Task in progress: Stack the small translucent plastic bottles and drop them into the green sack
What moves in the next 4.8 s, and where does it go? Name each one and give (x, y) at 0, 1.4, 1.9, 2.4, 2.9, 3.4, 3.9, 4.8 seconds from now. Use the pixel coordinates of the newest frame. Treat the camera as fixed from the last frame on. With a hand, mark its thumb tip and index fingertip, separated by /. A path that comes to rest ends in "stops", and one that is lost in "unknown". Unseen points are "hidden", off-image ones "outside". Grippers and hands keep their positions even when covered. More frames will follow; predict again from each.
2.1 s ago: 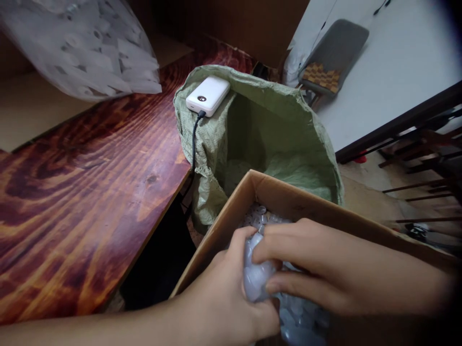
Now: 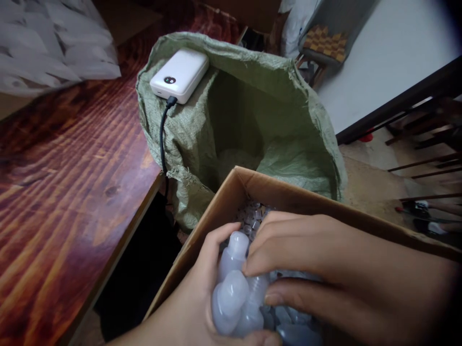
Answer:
bunch of small translucent plastic bottles: (237, 285) (239, 278) (238, 277) (238, 275) (236, 269) (239, 274) stops
left hand: (272, 340)/(245, 231) (258, 302)/(233, 220) (258, 307)/(235, 222) (255, 300)/(237, 223) (245, 286)/(234, 219) (246, 294)/(234, 220) (246, 288)/(236, 220) (248, 293)/(237, 222)
right hand: (268, 298)/(247, 296) (244, 261)/(277, 295) (253, 301)/(264, 296) (250, 270)/(286, 299) (251, 287)/(269, 299) (254, 266)/(280, 302) (254, 285)/(257, 284) (240, 256)/(275, 295)

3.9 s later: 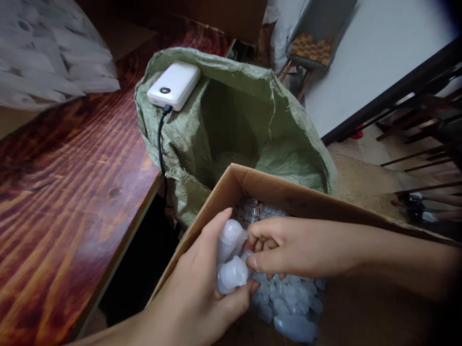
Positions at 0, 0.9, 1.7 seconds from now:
bunch of small translucent plastic bottles: (233, 258) (233, 259) (235, 267)
left hand: (243, 274)/(230, 211) (244, 277)/(231, 213) (241, 287)/(234, 215)
right hand: (249, 268)/(252, 268) (235, 243)/(268, 277) (242, 263)/(268, 282)

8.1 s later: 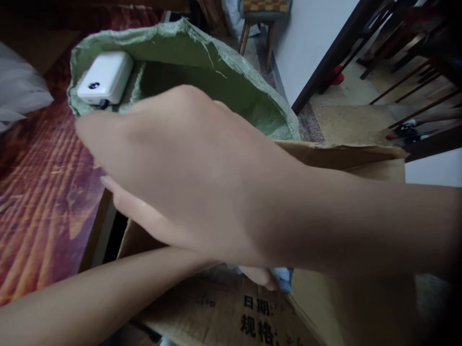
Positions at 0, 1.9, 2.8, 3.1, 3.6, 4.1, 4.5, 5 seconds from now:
bunch of small translucent plastic bottles: (282, 278) hidden hidden hidden (225, 225) (206, 211) (205, 213) (204, 207)
small translucent plastic bottle: hidden hidden (197, 223) (198, 219) (189, 170) (209, 171) (206, 167) (203, 163)

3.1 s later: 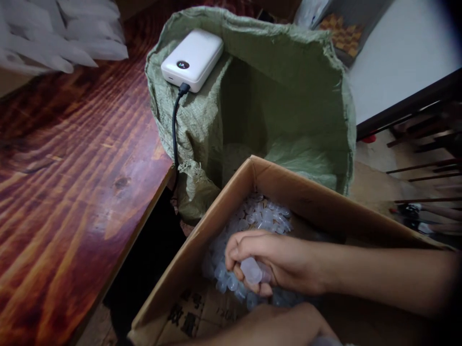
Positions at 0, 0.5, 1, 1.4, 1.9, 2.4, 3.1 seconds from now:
bunch of small translucent plastic bottles: hidden (292, 299) (273, 271) (270, 272) (272, 265) (271, 265) (274, 272)
small translucent plastic bottle: (254, 271) (291, 231) (305, 236) (299, 228) (293, 218) hidden hidden
right hand: (229, 259)/(229, 268) (267, 255)/(266, 252) (289, 264)/(270, 253) (263, 245)/(290, 251) (280, 257)/(277, 241) (282, 248)/(299, 251) (281, 244)/(298, 246)

